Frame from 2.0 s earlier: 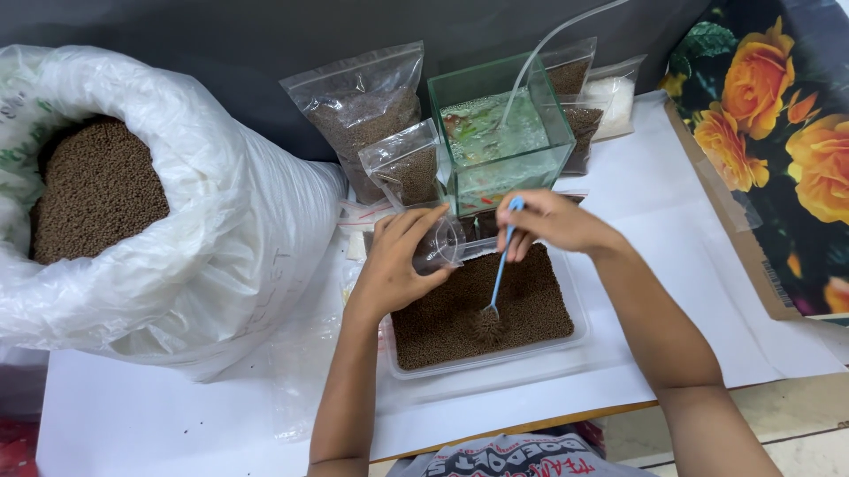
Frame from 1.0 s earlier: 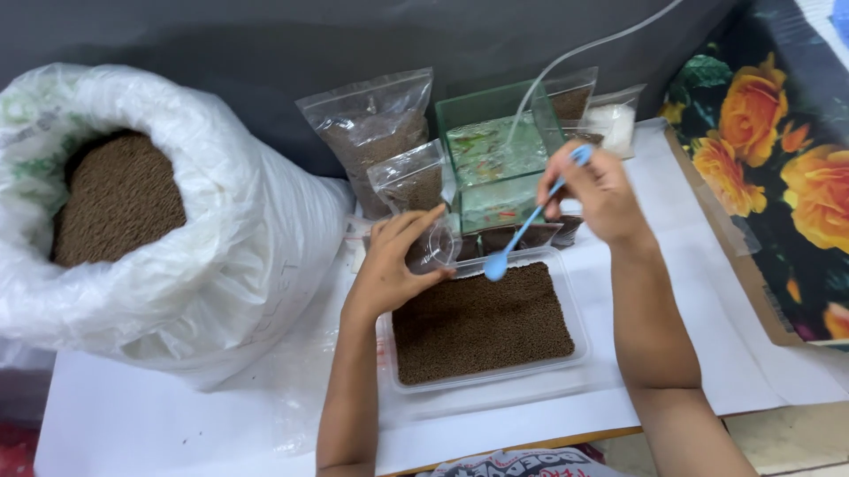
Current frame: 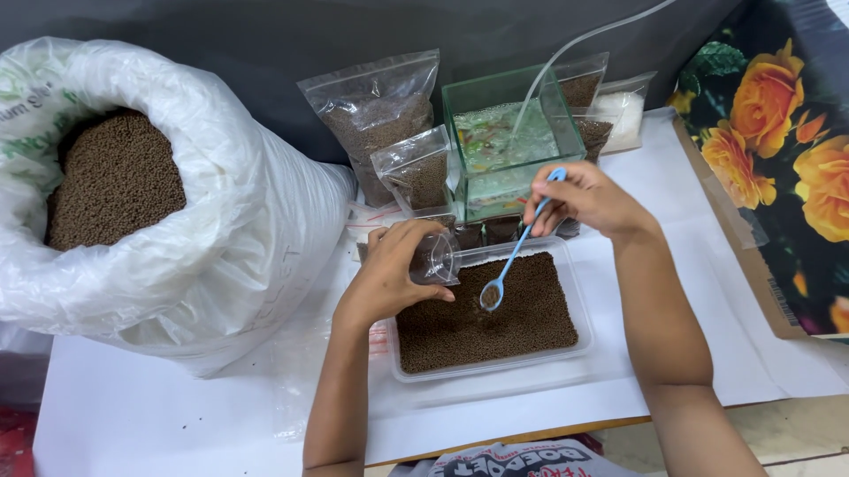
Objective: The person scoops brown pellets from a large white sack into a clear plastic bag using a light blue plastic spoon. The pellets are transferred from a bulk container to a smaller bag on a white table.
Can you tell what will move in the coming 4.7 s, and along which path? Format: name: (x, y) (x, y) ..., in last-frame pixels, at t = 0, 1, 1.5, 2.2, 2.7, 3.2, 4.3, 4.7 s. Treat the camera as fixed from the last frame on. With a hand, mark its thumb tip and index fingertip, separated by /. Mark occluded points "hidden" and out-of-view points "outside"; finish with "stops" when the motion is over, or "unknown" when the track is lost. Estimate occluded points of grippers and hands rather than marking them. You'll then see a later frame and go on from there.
light blue plastic spoon: (521, 241) (516, 235) (499, 279) (522, 223) (529, 218) (492, 298) (511, 217) (500, 291)
right hand: (535, 183)/(526, 204) (518, 191)/(513, 215) (487, 238)/(489, 261) (556, 162)/(553, 185) (565, 169)/(556, 192) (476, 273)/(483, 293) (545, 173)/(538, 194) (478, 268)/(489, 287)

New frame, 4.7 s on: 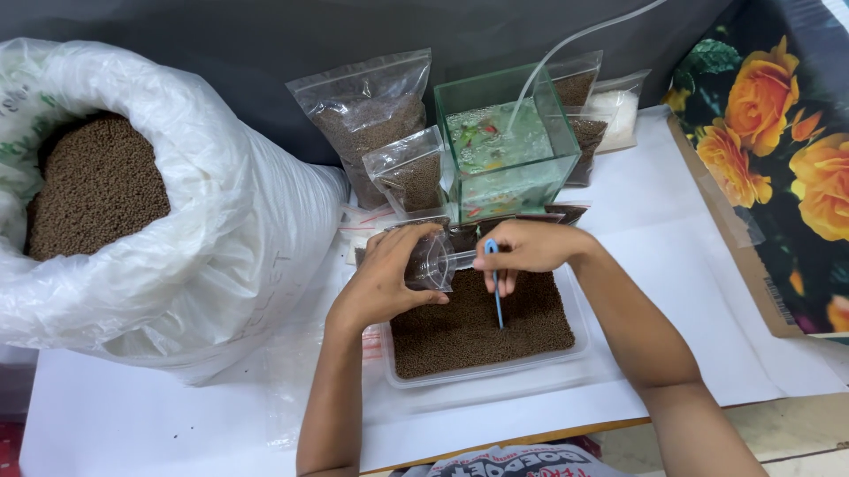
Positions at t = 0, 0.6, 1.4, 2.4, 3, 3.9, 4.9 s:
light blue plastic spoon: (496, 289) (519, 238) (519, 224) (522, 212) (496, 254) (516, 230) (497, 281)
right hand: (473, 266)/(485, 286) (528, 174)/(531, 197) (541, 171)/(534, 197) (556, 158)/(551, 178) (493, 213)/(490, 232) (535, 173)/(522, 169) (483, 252)/(473, 261)

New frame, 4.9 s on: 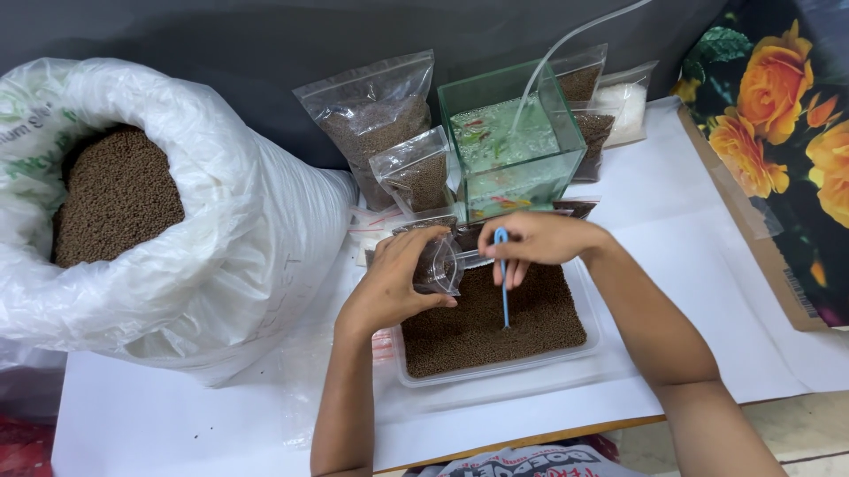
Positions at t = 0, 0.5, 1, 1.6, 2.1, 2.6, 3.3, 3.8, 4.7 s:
light blue plastic spoon: (504, 281) (525, 243) (509, 212) (497, 280) (518, 254) (501, 230) (485, 281) (505, 266) (513, 219)
small clear zip bag: (435, 266) (435, 267) (434, 267) (394, 248) (432, 272) (433, 272) (394, 244) (432, 272) (427, 269)
left hand: (447, 310)/(452, 228) (447, 312)/(450, 230) (442, 310)/(450, 230) (425, 262)/(386, 190) (447, 313)/(454, 233) (442, 314)/(455, 235) (430, 266)/(389, 185) (445, 308)/(454, 234) (442, 307)/(447, 233)
right hand: (489, 252)/(480, 261) (535, 186)/(520, 188) (540, 170)/(522, 173) (485, 251)/(467, 249) (526, 196)/(508, 191) (523, 208)/(508, 186) (479, 257)/(463, 254) (504, 216)/(486, 209) (539, 188)/(529, 174)

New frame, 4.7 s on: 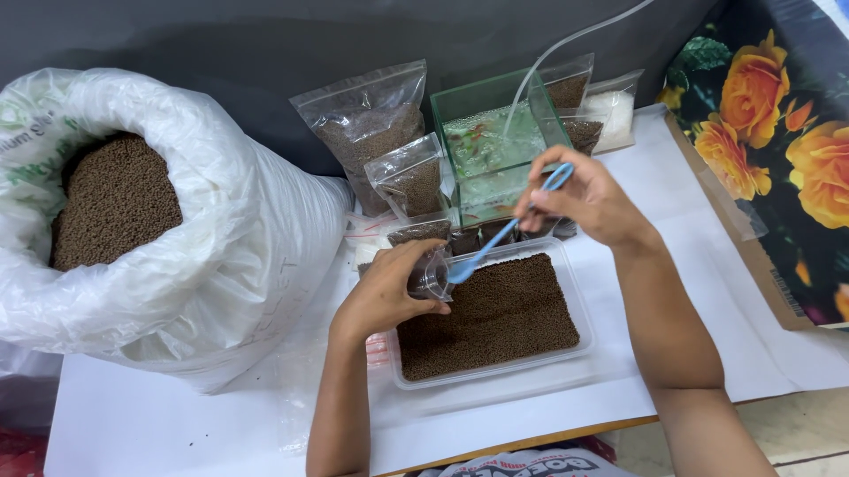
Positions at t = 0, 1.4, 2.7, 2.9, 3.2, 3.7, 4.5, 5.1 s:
light blue plastic spoon: (509, 227) (509, 226) (489, 251) (457, 265) (511, 264) (500, 275) (507, 274) (478, 302)
small clear zip bag: (426, 276) (430, 276) (393, 254) (397, 255) stops
left hand: (441, 314)/(445, 241) (442, 317)/(446, 243) (433, 281)/(390, 199) (437, 278)/(395, 200) (439, 279)/(400, 201) stops
right hand: (534, 196)/(525, 183) (532, 179)/(520, 164) (494, 233)/(484, 218) (465, 249)/(450, 232) (506, 246)/(485, 224) (493, 256)/(476, 240) (504, 243)/(485, 219) (470, 277)/(454, 271)

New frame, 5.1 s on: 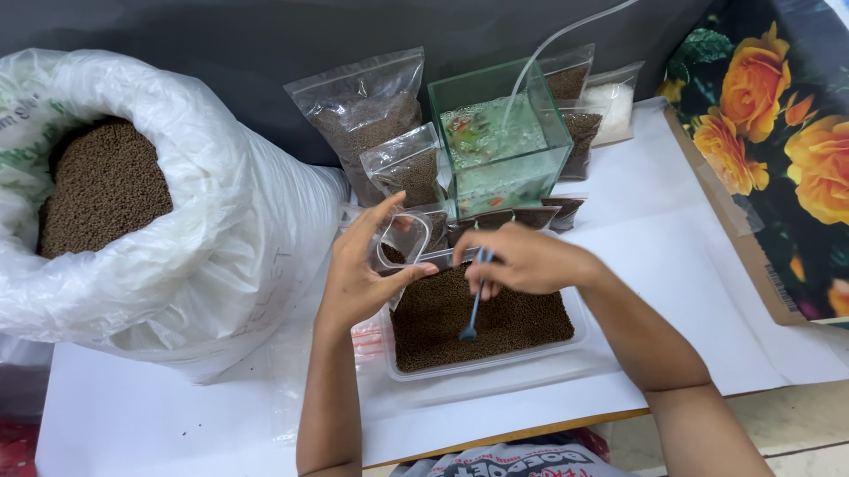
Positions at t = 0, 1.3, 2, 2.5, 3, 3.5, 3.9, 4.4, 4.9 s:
light blue plastic spoon: (478, 295) (517, 231) (524, 230) (514, 267) (518, 212) (530, 201) (500, 282) (524, 243) (490, 223)
small clear zip bag: (399, 246) (426, 270) (423, 264) (417, 261) (421, 263) (422, 260) (427, 261) (428, 267) (429, 270)
left hand: (435, 274)/(404, 192) (447, 324)/(440, 235) (447, 313)/(436, 228) (440, 305)/(420, 239) (440, 307)/(421, 233) (443, 304)/(438, 219) (452, 310)/(443, 217) (448, 320)/(441, 234) (445, 317)/(442, 236)
right hand: (470, 270)/(453, 263) (526, 185)/(518, 174) (526, 195)/(516, 189) (504, 233)/(489, 227) (537, 169)/(536, 149) (546, 168)/(551, 145) (487, 262)/(474, 260) (526, 199)/(511, 187) (509, 193)/(503, 179)

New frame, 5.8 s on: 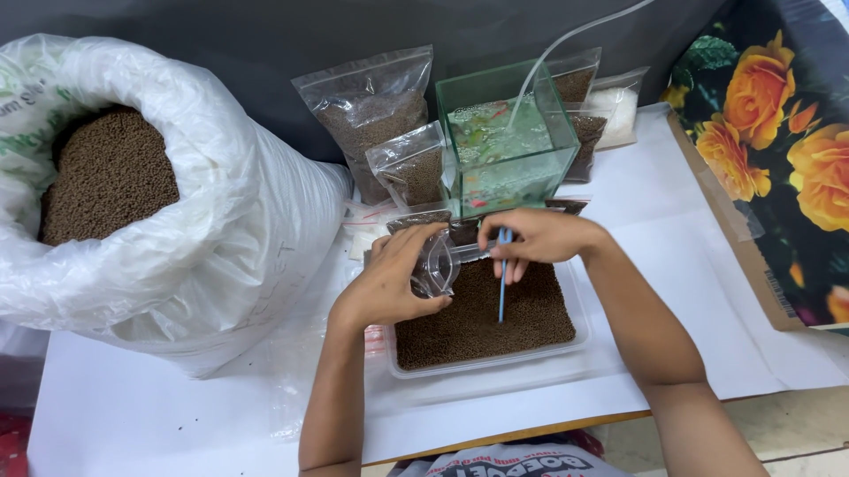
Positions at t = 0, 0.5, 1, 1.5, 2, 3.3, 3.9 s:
light blue plastic spoon: (503, 278) (530, 236) (503, 217) (500, 277) (516, 261) (508, 280) (521, 233)
right hand: (493, 254)/(479, 251) (538, 194)/(526, 183) (528, 207)/(522, 197) (496, 254)/(486, 257) (522, 220)/(508, 214) (496, 257)/(485, 260) (533, 194)/(528, 181)

